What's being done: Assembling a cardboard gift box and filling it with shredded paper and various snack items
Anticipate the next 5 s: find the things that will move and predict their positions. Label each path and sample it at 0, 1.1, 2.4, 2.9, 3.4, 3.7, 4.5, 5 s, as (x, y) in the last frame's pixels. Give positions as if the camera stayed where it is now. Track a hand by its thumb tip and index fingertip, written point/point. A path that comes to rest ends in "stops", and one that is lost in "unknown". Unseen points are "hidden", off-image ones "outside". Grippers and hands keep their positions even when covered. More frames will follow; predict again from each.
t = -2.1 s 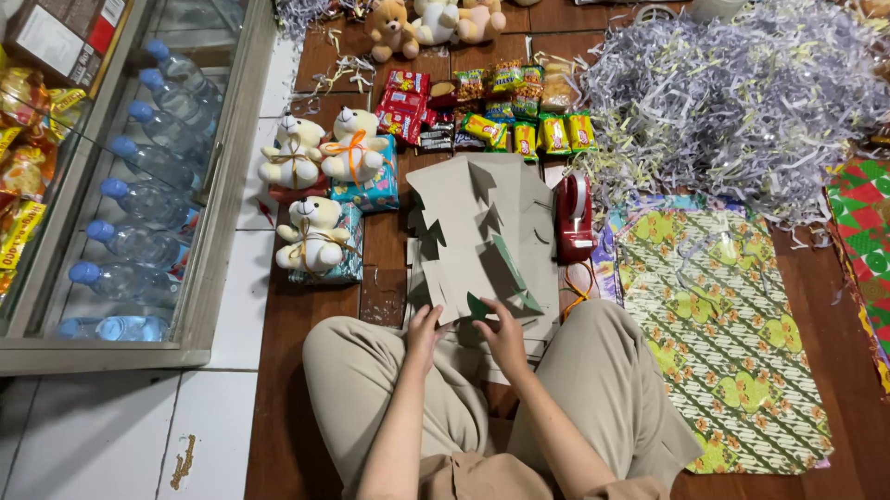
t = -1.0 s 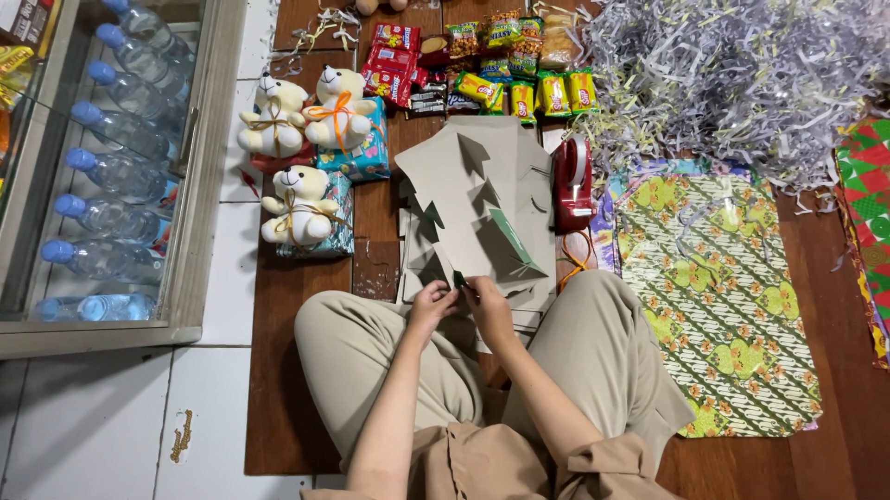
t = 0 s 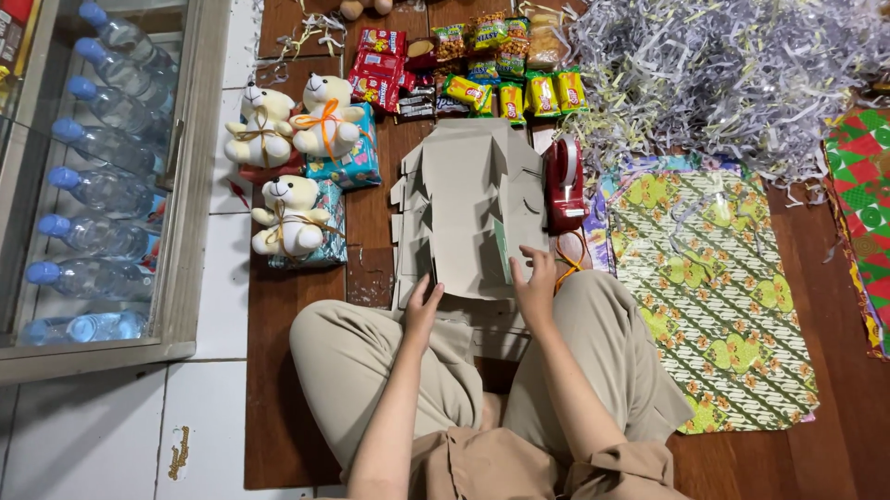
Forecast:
right hand: (514, 260)/(521, 249) (525, 269)/(527, 259) (508, 256)/(523, 246) (445, 233)/(459, 216) (444, 214)/(446, 194) (456, 216)/(451, 199) (444, 252)/(444, 231) (442, 260)/(441, 252)

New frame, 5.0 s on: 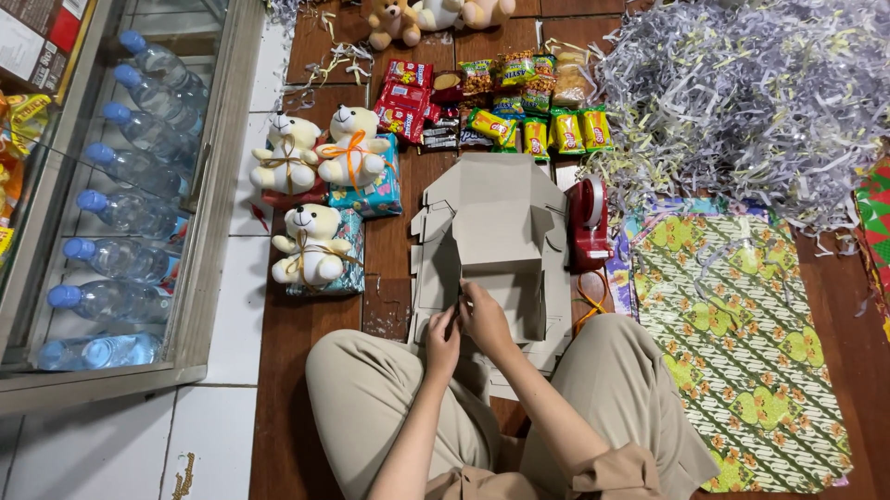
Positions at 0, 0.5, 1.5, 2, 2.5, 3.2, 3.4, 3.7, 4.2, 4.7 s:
right hand: (464, 301)/(464, 292) (474, 312)/(460, 291) (549, 298)/(556, 275) (553, 292)/(561, 272) (559, 287)/(559, 271) (534, 286)/(547, 267) (539, 297)/(554, 265) (549, 296)/(556, 265) (554, 296)/(555, 262) (546, 291)/(548, 267)

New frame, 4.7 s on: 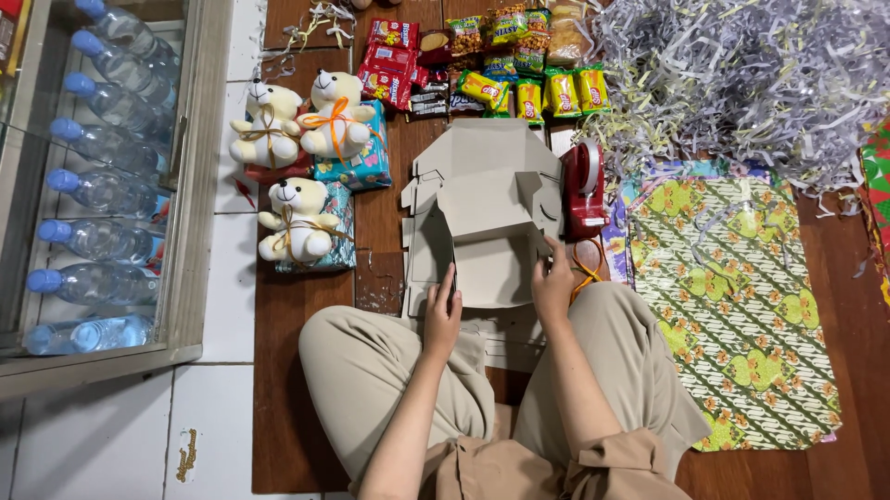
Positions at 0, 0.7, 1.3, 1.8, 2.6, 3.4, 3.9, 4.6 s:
handful of shredded paper: hidden hidden hidden hidden (679, 92) (683, 89) (692, 84) (636, 111)
left hand: (456, 294)/(450, 265) (459, 293)/(440, 264) (459, 301)/(446, 274) (522, 215)/(534, 203) (661, 104)/(659, 90) (692, 55)/(642, 88) (682, 88)/(668, 95) (640, 83)/(629, 72)
right hand: (544, 260)/(545, 236) (548, 250)/(548, 236) (550, 249)/(554, 234) (579, 207)/(591, 178) (670, 103)/(720, 72) (663, 130)/(665, 100) (751, 60)/(697, 109) (691, 78)/(700, 89)

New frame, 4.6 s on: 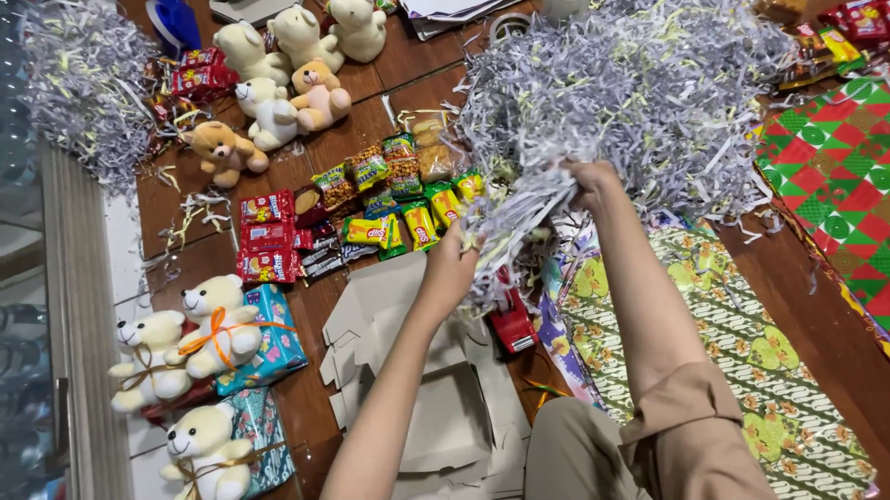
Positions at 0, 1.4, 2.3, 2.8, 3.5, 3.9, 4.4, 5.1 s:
folding cardboard gift box: (428, 381) (428, 381) (419, 391) (424, 378) (426, 410) (419, 415) (432, 390) (426, 390)
handful of shredded paper: (512, 229) (428, 443) (418, 448) (418, 448) (438, 460) (421, 486) (423, 476) (422, 478)
left hand: (482, 245)/(472, 226) (427, 477)/(380, 432) (324, 497)/(337, 486) outside/(377, 499) (440, 453)/(444, 442) outside/(360, 493) (436, 498)/(411, 484) (478, 488)/(475, 488)
right hand: (558, 168)/(573, 169) (498, 476)/(483, 445) (474, 461)/(485, 429) (491, 440)/(483, 420) (487, 483)/(483, 459) outside/(443, 495) outside/(450, 492) (499, 482)/(482, 466)

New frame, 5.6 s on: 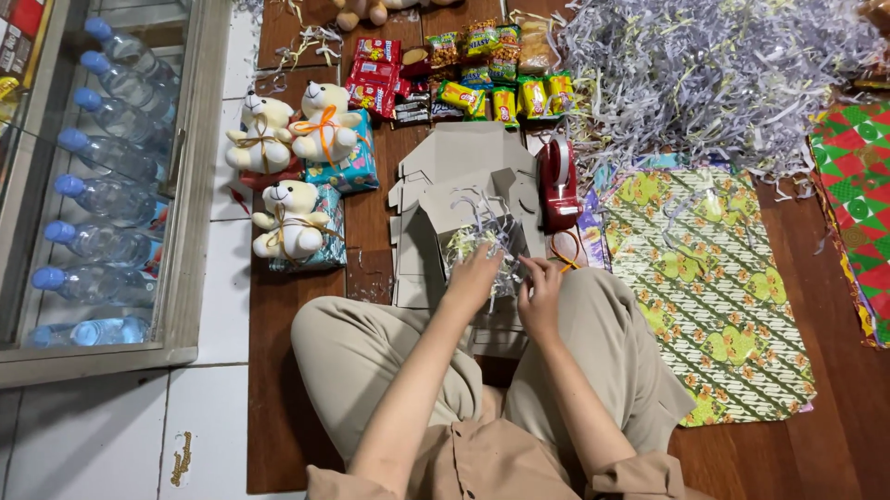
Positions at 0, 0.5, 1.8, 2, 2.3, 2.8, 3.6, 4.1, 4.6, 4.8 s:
handful of shredded paper: (485, 250) (481, 258) (464, 264) (474, 267) (474, 265) (469, 270) (472, 250) stops
left hand: (485, 274)/(502, 253) (462, 281)/(440, 250) (461, 321)/(464, 294) (454, 321)/(464, 293) (453, 324)/(468, 305) (448, 327)/(458, 311) (445, 318)/(445, 298) (451, 314)/(457, 299) (471, 276)/(479, 245) (469, 290)/(483, 275)
right hand: (529, 280)/(520, 258) (524, 273)/(538, 254) (483, 271)/(474, 266) (469, 305)/(463, 287) (476, 299)/(466, 283) (484, 270)/(478, 261) (526, 267)/(536, 259) (499, 277)/(501, 271) (513, 266)/(513, 264) (513, 241)/(510, 239)

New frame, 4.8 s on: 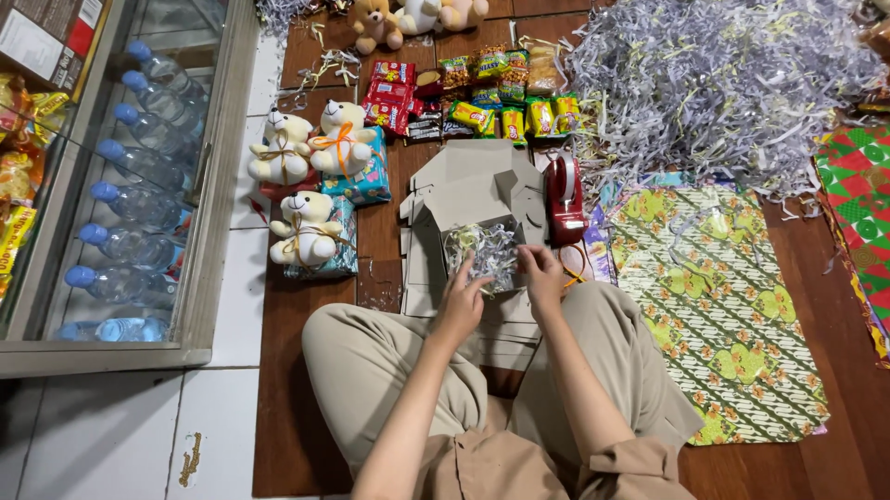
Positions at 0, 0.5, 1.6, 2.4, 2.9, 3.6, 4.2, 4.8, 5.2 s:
left hand: (479, 294)/(492, 280) (448, 312)/(447, 284) (440, 299)/(433, 295) (443, 300)/(437, 297) (443, 300)/(437, 296) (444, 299)/(438, 296) (451, 315)/(441, 283) (460, 320)/(440, 276) (458, 314)/(436, 273)
right hand: (523, 248)/(519, 246) (543, 273)/(532, 247) (508, 299)/(503, 290) (489, 277)/(488, 260) (458, 266)/(453, 244) (495, 273)/(486, 268) (525, 270)/(524, 261) (498, 282)/(514, 254) (497, 291)/(514, 257)

